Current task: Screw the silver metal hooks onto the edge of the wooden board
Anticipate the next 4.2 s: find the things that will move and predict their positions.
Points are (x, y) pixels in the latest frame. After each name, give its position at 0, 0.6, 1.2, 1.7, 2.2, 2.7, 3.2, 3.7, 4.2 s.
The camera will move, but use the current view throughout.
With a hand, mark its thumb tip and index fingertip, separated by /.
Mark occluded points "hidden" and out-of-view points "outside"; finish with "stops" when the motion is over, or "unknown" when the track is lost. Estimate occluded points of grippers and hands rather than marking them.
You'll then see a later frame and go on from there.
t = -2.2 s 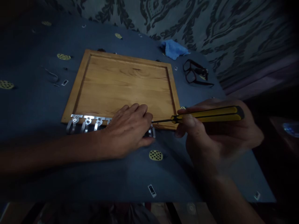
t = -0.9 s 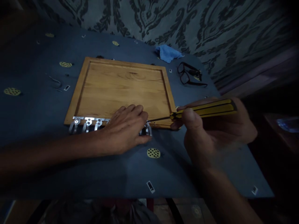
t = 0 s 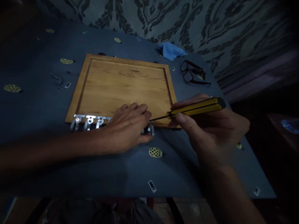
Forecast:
yellow and black screwdriver: (188, 111) (218, 100) (185, 103) (185, 102) (185, 101) (196, 141) (195, 168) (190, 164) (191, 165)
silver metal hook: (57, 78) (57, 78) (57, 78) (48, 76) (39, 74) (157, 122) (167, 137) (164, 135) (165, 133)
right hand: (170, 112)/(172, 107) (211, 95)/(206, 97) (175, 99)/(177, 98) unknown

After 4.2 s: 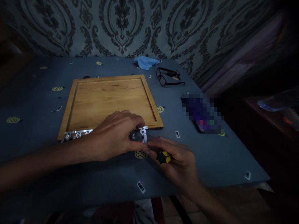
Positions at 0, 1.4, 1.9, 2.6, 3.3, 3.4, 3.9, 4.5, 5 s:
yellow and black screwdriver: (164, 157) (157, 147) (152, 147) stops
silver metal hook: (144, 134) (140, 131) (141, 132) stops
left hand: (149, 147)/(142, 129) (140, 139)/(137, 129) (142, 138)/(139, 128) (143, 138)/(139, 128) stops
right hand: (149, 148)/(143, 148) (155, 141)/(144, 131) (150, 141)/(139, 131) (152, 141)/(139, 132) (154, 141)/(138, 130) (154, 141)/(138, 130) (153, 141)/(140, 132) stops

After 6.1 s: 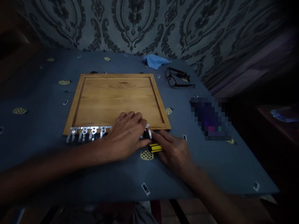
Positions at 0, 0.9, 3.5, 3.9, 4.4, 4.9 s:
yellow and black screwdriver: (158, 147) (158, 148) (164, 143) (158, 146) (157, 148) (157, 148)
left hand: (148, 140)/(143, 129) (149, 139)/(144, 131) (58, 106)/(63, 107) (60, 99)/(61, 101) (144, 121)/(140, 125) (143, 122)/(141, 126)

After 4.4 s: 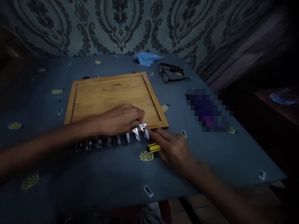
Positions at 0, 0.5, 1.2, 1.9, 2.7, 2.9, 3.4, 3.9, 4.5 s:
yellow and black screwdriver: (156, 147) (156, 148) (155, 148) (156, 147) (218, 135) (192, 123) (179, 126) (177, 124) (164, 108)
left hand: (140, 122)/(137, 126) (140, 123)/(138, 126) (143, 124)/(143, 131) (144, 142)/(140, 130) (147, 139)/(140, 129) stops
right hand: (161, 142)/(144, 131) (162, 142)/(144, 131) (161, 142)/(144, 131) (159, 141)/(144, 130) (207, 116)/(183, 117) (193, 102)/(169, 116) (175, 110)/(163, 123) (169, 111)/(163, 123) (144, 113)/(149, 117)

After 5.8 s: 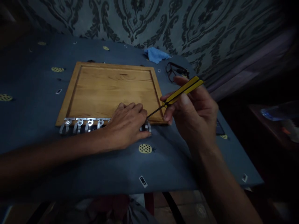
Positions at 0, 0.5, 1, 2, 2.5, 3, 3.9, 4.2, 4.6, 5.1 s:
yellow and black screwdriver: (176, 98) (178, 99) (179, 102) (179, 103) (177, 103) (178, 104) (181, 103) (181, 106) (176, 102) (177, 101)
right hand: (177, 93)/(174, 80) (181, 95)/(177, 82) (176, 99)/(176, 91) (173, 100)/(176, 97) (171, 103)/(172, 93) (168, 104)/(171, 97) (172, 100)/(178, 103) (168, 104)/(177, 107) (166, 106)/(168, 96) (169, 104)/(165, 95)

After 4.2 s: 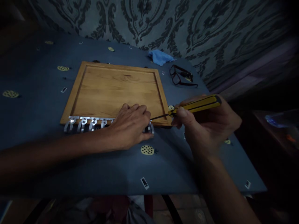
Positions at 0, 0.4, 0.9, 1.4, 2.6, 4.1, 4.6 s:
right hand: (173, 107)/(183, 110) (172, 108)/(174, 99) (176, 107)/(170, 97) (184, 108)/(173, 97) (176, 106)/(178, 102) (179, 101)/(183, 106) (169, 109)/(170, 101)

